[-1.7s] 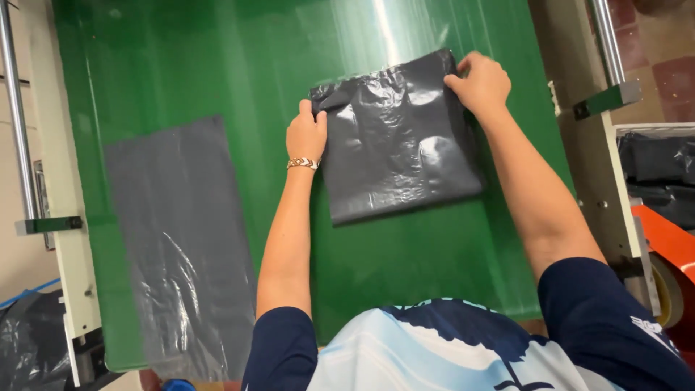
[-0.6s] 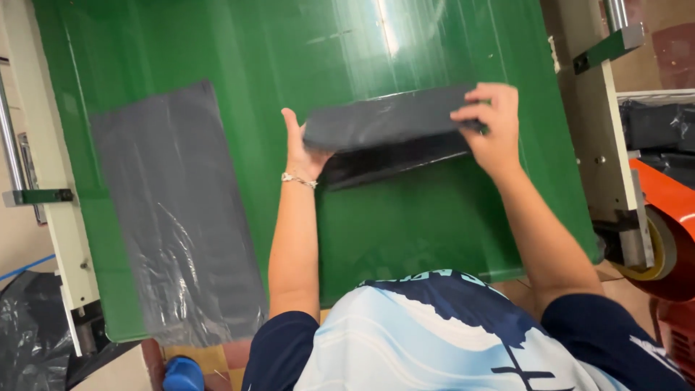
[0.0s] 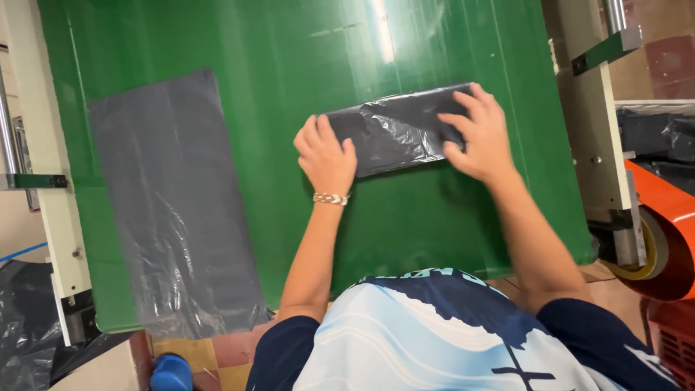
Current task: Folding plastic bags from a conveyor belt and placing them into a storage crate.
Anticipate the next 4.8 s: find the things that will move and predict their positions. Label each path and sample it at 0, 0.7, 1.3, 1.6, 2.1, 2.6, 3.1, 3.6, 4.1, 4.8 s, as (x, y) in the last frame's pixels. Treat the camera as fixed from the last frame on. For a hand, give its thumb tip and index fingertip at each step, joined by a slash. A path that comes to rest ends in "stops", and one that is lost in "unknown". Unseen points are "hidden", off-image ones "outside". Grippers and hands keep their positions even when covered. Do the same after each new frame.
black plastic bag: (400, 130) (393, 135) (418, 144) stops
black plastic bag: (176, 204) (176, 204) (176, 204) (176, 204) (176, 204) (190, 212) (169, 185) (203, 142) (198, 143) (197, 172)
left hand: (348, 145)/(323, 117) (359, 179)/(355, 168) (379, 137)/(384, 144) (396, 128)/(379, 133) (278, 220)/(260, 208) (245, 243)/(224, 217) (83, 203)/(120, 220) (105, 152)/(93, 166) (104, 150)/(99, 147) (104, 179)/(93, 169)
right hand: (446, 142)/(441, 119) (422, 132)/(424, 97) (441, 180)/(433, 175) (445, 160)/(446, 160) (333, 266)/(317, 252) (234, 320)/(207, 318) (181, 217)/(192, 213) (180, 92)/(197, 72) (201, 90)/(204, 75) (220, 196)/(206, 193)

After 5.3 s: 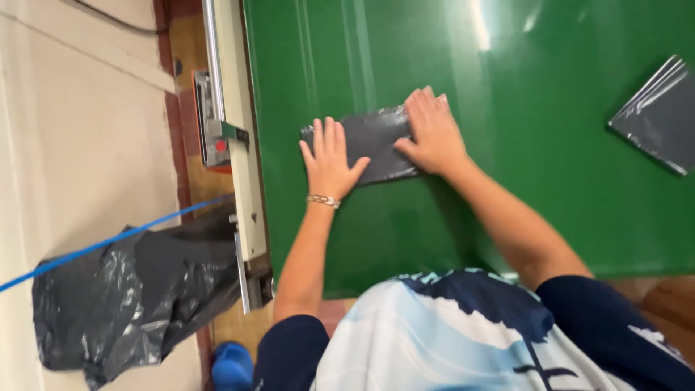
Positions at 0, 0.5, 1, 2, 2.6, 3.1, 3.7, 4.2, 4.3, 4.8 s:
black plastic bag: (376, 143) (384, 152) (410, 162) (689, 138) (677, 121) outside outside outside outside outside
left hand: (368, 160)/(339, 125) (355, 207)/(346, 206) (371, 152)/(374, 153) (664, 109)/(634, 109) (652, 89)/(620, 88) outside outside outside outside outside
right hand: (393, 141)/(408, 98) (366, 213)/(352, 179) (428, 174)/(420, 176) outside outside outside outside outside outside outside

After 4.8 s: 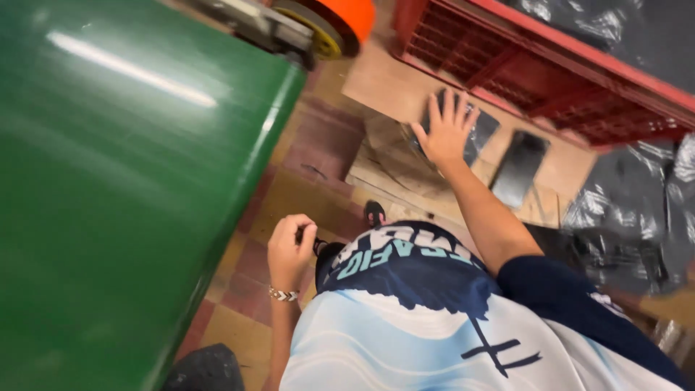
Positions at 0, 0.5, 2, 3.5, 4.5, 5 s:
black plastic bag: (456, 128) (442, 138) hidden (374, 147) stops
black plastic bag: hidden hidden hidden (19, 138) (69, 218) (129, 184)
left hand: (309, 227)/(312, 229) (271, 274)/(273, 275) (111, 355)/(109, 359) (199, 269)/(166, 251) (94, 292)/(93, 284) (0, 223)/(2, 225)
right hand: (412, 122)/(432, 94) (407, 124)/(433, 89) (146, 264)/(132, 243) (195, 149)/(199, 116) (175, 173)/(186, 167) (59, 124)/(69, 114)

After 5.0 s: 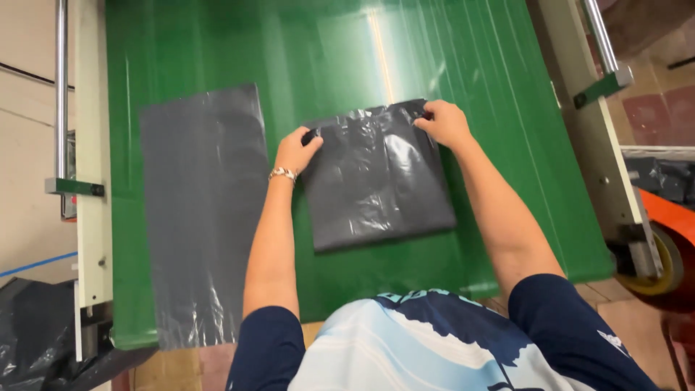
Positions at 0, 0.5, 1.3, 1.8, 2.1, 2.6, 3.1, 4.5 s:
black plastic bag: (378, 176) (380, 173) (375, 173) (377, 201) (379, 203) (369, 206) (391, 209) (412, 208)
left hand: (322, 139)/(315, 136) (316, 130)/(304, 126) (319, 166)/(345, 166) (305, 193)/(306, 188) (331, 203)/(314, 186) (358, 235)/(335, 195) (368, 255)/(357, 251) (335, 316)/(308, 271)
right hand: (416, 122)/(427, 121) (428, 118)/(431, 114) (409, 121)/(409, 116) (435, 215)/(427, 215) (420, 230)/(422, 216) (390, 207)/(402, 167) (365, 261)/(359, 229) (345, 312)/(325, 289)

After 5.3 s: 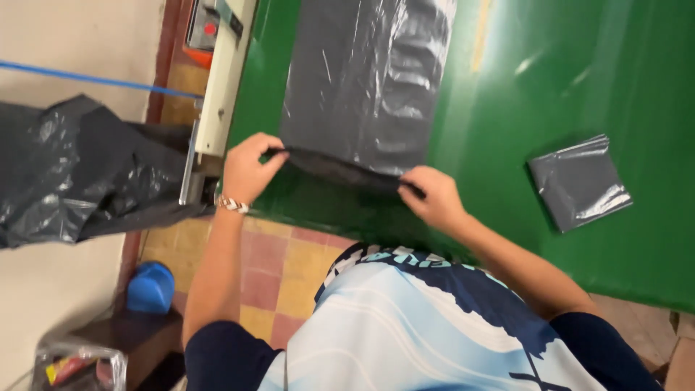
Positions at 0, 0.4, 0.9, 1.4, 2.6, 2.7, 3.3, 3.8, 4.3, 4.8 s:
black plastic bag: (364, 98) (375, 51) (377, 52) (363, 62) (368, 80) (372, 91) (395, 110) (442, 122) (572, 187) (554, 182)
left hand: (284, 154)/(284, 149) outside outside outside/(319, 4) (323, 100)/(313, 106) (337, 144)/(333, 133) (377, 93)/(357, 98) (443, 114)/(435, 104) (585, 158)/(571, 152) (573, 162)/(567, 145)
right hand: (402, 188)/(402, 181) outside (427, 4)/outside (413, 74)/(410, 64) (340, 132)/(337, 85) (338, 143)/(337, 118) (412, 119)/(406, 118) (461, 143)/(487, 129) (620, 208)/(663, 198) (587, 200)/(627, 191)

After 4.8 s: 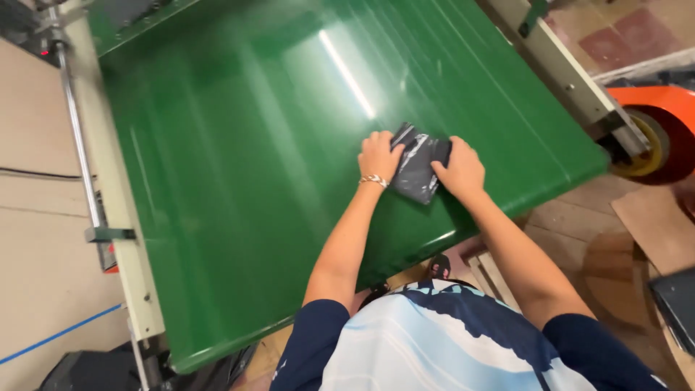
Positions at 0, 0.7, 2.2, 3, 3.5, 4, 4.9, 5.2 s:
black plastic bag: (418, 164) (511, 259) outside outside outside outside hidden hidden
left hand: (404, 147)/(391, 139) (512, 221)/(504, 187) outside outside outside outside outside (596, 271)/(574, 239)
right hand: (434, 163)/(452, 138) (537, 252)/(541, 251) outside outside outside outside outside outside

